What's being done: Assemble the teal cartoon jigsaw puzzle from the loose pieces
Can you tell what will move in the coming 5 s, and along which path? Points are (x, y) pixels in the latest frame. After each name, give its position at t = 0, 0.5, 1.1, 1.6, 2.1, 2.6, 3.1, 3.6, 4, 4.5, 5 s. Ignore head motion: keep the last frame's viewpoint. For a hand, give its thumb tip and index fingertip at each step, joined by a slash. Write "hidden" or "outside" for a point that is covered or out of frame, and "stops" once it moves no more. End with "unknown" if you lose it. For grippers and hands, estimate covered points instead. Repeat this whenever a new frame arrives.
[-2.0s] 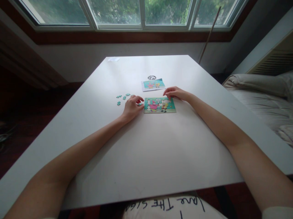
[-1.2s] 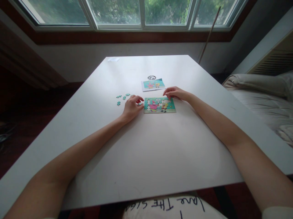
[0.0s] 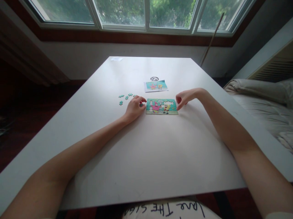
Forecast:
left hand: (143, 105)/(146, 103) (143, 105)/(146, 103) (143, 104)/(146, 103) (143, 104)/(146, 103) (143, 103)/(147, 102) (141, 102)/(146, 102) (140, 102)/(146, 101) (140, 101)/(144, 96) (142, 101)/(145, 100) stops
right hand: (177, 112)/(180, 105) (176, 112)/(180, 106) (171, 101)/(179, 102) (172, 101)/(179, 102) (171, 101)/(178, 101) (171, 101)/(179, 102) (174, 106)/(179, 103) (169, 102)/(179, 100) (168, 99)/(178, 100) (170, 96)/(178, 101) (173, 94)/(175, 100)

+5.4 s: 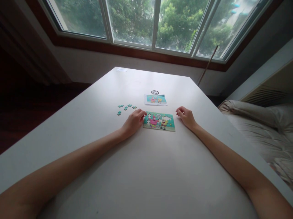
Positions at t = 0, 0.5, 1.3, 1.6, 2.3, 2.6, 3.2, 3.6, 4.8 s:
left hand: (142, 118)/(146, 117) (142, 118)/(147, 117) (138, 117)/(147, 115) (139, 117)/(147, 115) (140, 117)/(147, 113) (140, 117)/(147, 114) (141, 118)/(147, 118) (146, 117)/(148, 118) (154, 125)/(154, 125)
right hand: (177, 110)/(176, 113) (172, 119)/(168, 115) (178, 116)/(173, 119) (178, 116)/(174, 120) (173, 125)/(176, 126) (169, 130)/(176, 126) (174, 118)/(178, 123) (174, 118)/(180, 123) (164, 135)/(157, 128)

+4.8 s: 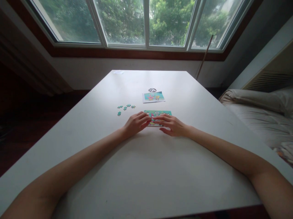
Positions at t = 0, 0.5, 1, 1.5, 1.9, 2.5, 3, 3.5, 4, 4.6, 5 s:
teal jigsaw piece: hidden hidden hidden hidden hidden hidden hidden (158, 116) (166, 110) stops
left hand: (150, 121)/(151, 121) (150, 122)/(152, 121) (150, 121)/(151, 121) (150, 123)/(152, 122) (150, 123)/(152, 122) (151, 123)/(152, 122) (151, 123)/(153, 122) (150, 121)/(153, 121) (141, 115)/(138, 108) (137, 114)/(140, 111) (137, 114)/(141, 110)
right hand: (161, 129)/(153, 124) (162, 128)/(155, 124) (162, 128)/(155, 125) (162, 130)/(154, 127) (162, 130)/(154, 127) (162, 129)/(155, 127) (162, 129)/(154, 127) (163, 119)/(158, 119) (167, 112)/(168, 111) stops

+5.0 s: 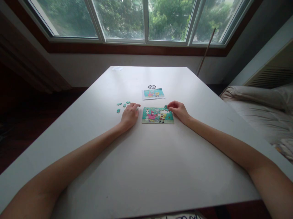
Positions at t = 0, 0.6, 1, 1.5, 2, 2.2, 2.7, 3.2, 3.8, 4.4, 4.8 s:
left hand: (136, 111)/(140, 107) (136, 111)/(142, 106) (137, 111)/(143, 109) (136, 112)/(144, 110) (137, 112)/(144, 111) (137, 112)/(144, 112) (139, 111)/(143, 107) (143, 110)/(143, 112) (145, 111)/(145, 111) (145, 112)/(146, 112) (146, 113)/(147, 114)

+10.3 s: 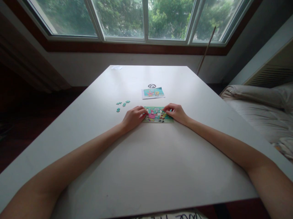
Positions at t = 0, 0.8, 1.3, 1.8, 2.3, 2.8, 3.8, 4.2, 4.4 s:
right hand: (167, 111)/(163, 112) (166, 111)/(163, 112) (166, 109)/(165, 106) (166, 108)/(166, 107) (163, 112)/(162, 113) (165, 113)/(161, 114) stops

